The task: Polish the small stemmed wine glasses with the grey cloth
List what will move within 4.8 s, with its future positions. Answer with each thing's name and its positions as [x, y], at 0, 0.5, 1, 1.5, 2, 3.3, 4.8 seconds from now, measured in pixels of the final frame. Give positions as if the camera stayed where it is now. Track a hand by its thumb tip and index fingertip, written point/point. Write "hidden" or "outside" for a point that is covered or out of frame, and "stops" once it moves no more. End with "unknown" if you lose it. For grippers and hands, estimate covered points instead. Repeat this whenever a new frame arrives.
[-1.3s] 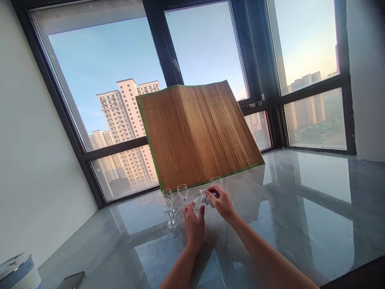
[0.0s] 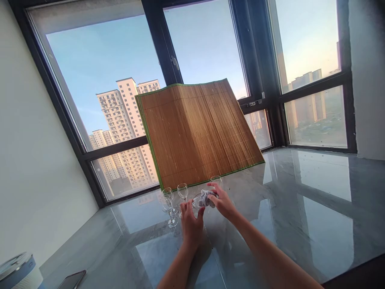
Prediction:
grey cloth: [208, 197] [208, 196] [203, 201] [205, 201] [206, 198] [212, 193] [208, 218]
left hand: [201, 206]/[194, 200] [203, 206]/[195, 199] [203, 207]/[197, 200] [203, 206]/[198, 200] [204, 205]/[199, 200] [203, 207]/[198, 203] [204, 205]/[213, 210]
right hand: [210, 196]/[206, 187] [211, 196]/[209, 185] [208, 196]/[201, 188] [209, 191]/[204, 185] [209, 191]/[207, 187] [216, 199]/[208, 183] [205, 207]/[205, 189]

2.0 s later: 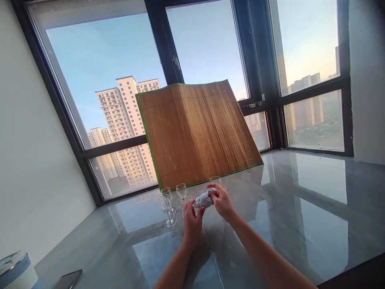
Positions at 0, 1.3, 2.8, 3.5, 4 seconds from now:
grey cloth: [205, 198] [211, 194] [207, 219] [209, 209] [212, 206]
small stemmed wine glass: [198, 203] [200, 204] [202, 202] [220, 192] [224, 192]
left hand: [203, 205]/[198, 200] [201, 207]/[196, 203] [203, 205]/[211, 210] [166, 204]/[155, 200] [167, 211]/[154, 209]
right hand: [208, 191]/[206, 187] [215, 199]/[208, 183] [204, 207]/[204, 189] [218, 196]/[223, 186] [220, 194]/[226, 186]

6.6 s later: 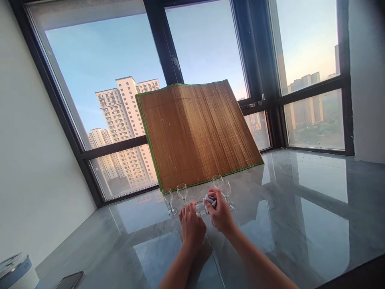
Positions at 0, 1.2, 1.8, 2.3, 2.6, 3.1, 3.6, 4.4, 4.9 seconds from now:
grey cloth: [210, 201] [202, 213] [207, 201] [208, 205] [202, 208] [213, 200] [204, 206] [210, 205] [211, 201]
small stemmed wine glass: [199, 209] [195, 213] [191, 206] [194, 209] [193, 209] [189, 207] [193, 208] [198, 209] [197, 205]
left hand: [195, 219]/[197, 205] [193, 219]/[196, 209] [186, 218]/[188, 206] [189, 220]/[192, 207] [191, 218]/[192, 206] [186, 217]/[188, 205] [191, 219]/[192, 207] [194, 219]/[198, 205] [207, 211]/[200, 206]
right hand: [207, 199]/[209, 192] [207, 221]/[198, 200] [209, 200]/[212, 191] [209, 202]/[209, 194] [200, 216]/[202, 196] [214, 200]/[215, 191] [203, 213]/[202, 193] [216, 210]/[209, 195] [212, 203]/[212, 189]

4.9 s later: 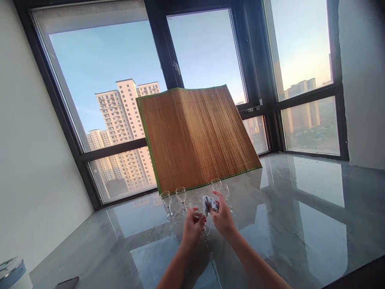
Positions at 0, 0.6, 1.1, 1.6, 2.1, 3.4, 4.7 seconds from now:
grey cloth: [210, 205] [206, 211] [211, 202] [209, 204] [202, 214] [208, 208] [205, 214]
small stemmed wine glass: [196, 209] [183, 207] [196, 198] [205, 191] stops
small stemmed wine glass: [182, 199] [182, 199] [182, 199] [182, 199] hidden [192, 211] [176, 207]
left hand: [206, 215]/[199, 209] [190, 208]/[184, 205] unknown
right hand: [210, 207]/[211, 193] [208, 213]/[207, 202] [212, 209]/[213, 194] [211, 210]/[211, 195] [207, 220]/[200, 206] [209, 211]/[208, 195] [204, 210]/[208, 198]

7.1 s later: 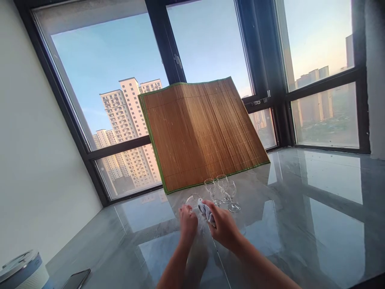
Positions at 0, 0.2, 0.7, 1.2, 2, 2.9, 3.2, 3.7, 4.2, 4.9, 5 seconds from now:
grey cloth: [206, 212] [206, 212] [210, 207] [207, 214] [254, 181] [251, 185] [250, 186] [248, 186] [246, 187] stops
small stemmed wine glass: [190, 205] [197, 210] [194, 207] [196, 210] [216, 217] [222, 218] [223, 219] [224, 219] [225, 218] [227, 213] [226, 212]
left hand: [192, 212]/[190, 210] [199, 212]/[200, 212] [191, 218]/[193, 209] [194, 214]/[197, 211] [221, 223]/[218, 218] [231, 232]/[225, 214] [229, 232]/[226, 213] [231, 234]/[229, 212] [233, 235]/[230, 213] [236, 227]/[230, 207] [234, 225]/[229, 206]
right hand: [212, 222]/[202, 204] [212, 220]/[202, 206] [213, 211]/[209, 196] [205, 214]/[202, 201] [254, 179]/[256, 171] [251, 186]/[252, 178] [250, 186]/[251, 179] [249, 188]/[249, 181] [248, 188]/[246, 182] [246, 190]/[243, 183] [246, 190]/[243, 183]

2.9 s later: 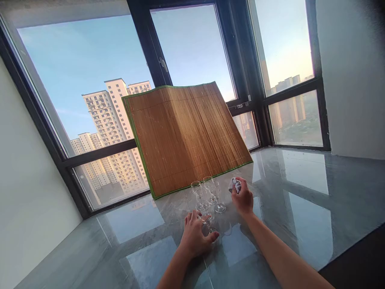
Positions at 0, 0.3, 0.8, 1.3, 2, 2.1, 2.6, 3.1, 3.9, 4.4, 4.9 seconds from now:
grey cloth: [235, 185] [235, 186] [232, 187] [231, 188] [229, 189] [230, 189] [229, 189] [230, 190] [232, 194] [249, 189] [249, 189]
small stemmed wine glass: [197, 193] [197, 193] [197, 193] [197, 193] [198, 193] [198, 193] [193, 193] [182, 196] [160, 206] stops
small stemmed wine glass: [205, 201] [205, 201] [205, 201] [205, 201] [206, 199] [206, 199] [200, 200] [187, 201] [164, 213] stops
small stemmed wine glass: [206, 221] [208, 222] [208, 222] [208, 221] [211, 216] [210, 215] [201, 214] [187, 213] [161, 229] stops
left hand: [216, 234]/[211, 216] [215, 235]/[212, 215] [217, 236]/[215, 214] [219, 237]/[216, 215] [221, 229]/[217, 208] [220, 226]/[215, 208] [209, 222]/[208, 207] [195, 221]/[196, 208] [170, 236]/[173, 222] stops
right hand: [235, 186]/[236, 179] [235, 187]/[235, 180] [234, 188]/[233, 181] [232, 189]/[231, 183] [231, 191]/[229, 184] [231, 191]/[228, 184] [231, 191]/[228, 185] [230, 191]/[228, 185] [236, 199]/[230, 191] [233, 197]/[233, 188] [220, 201]/[217, 186]

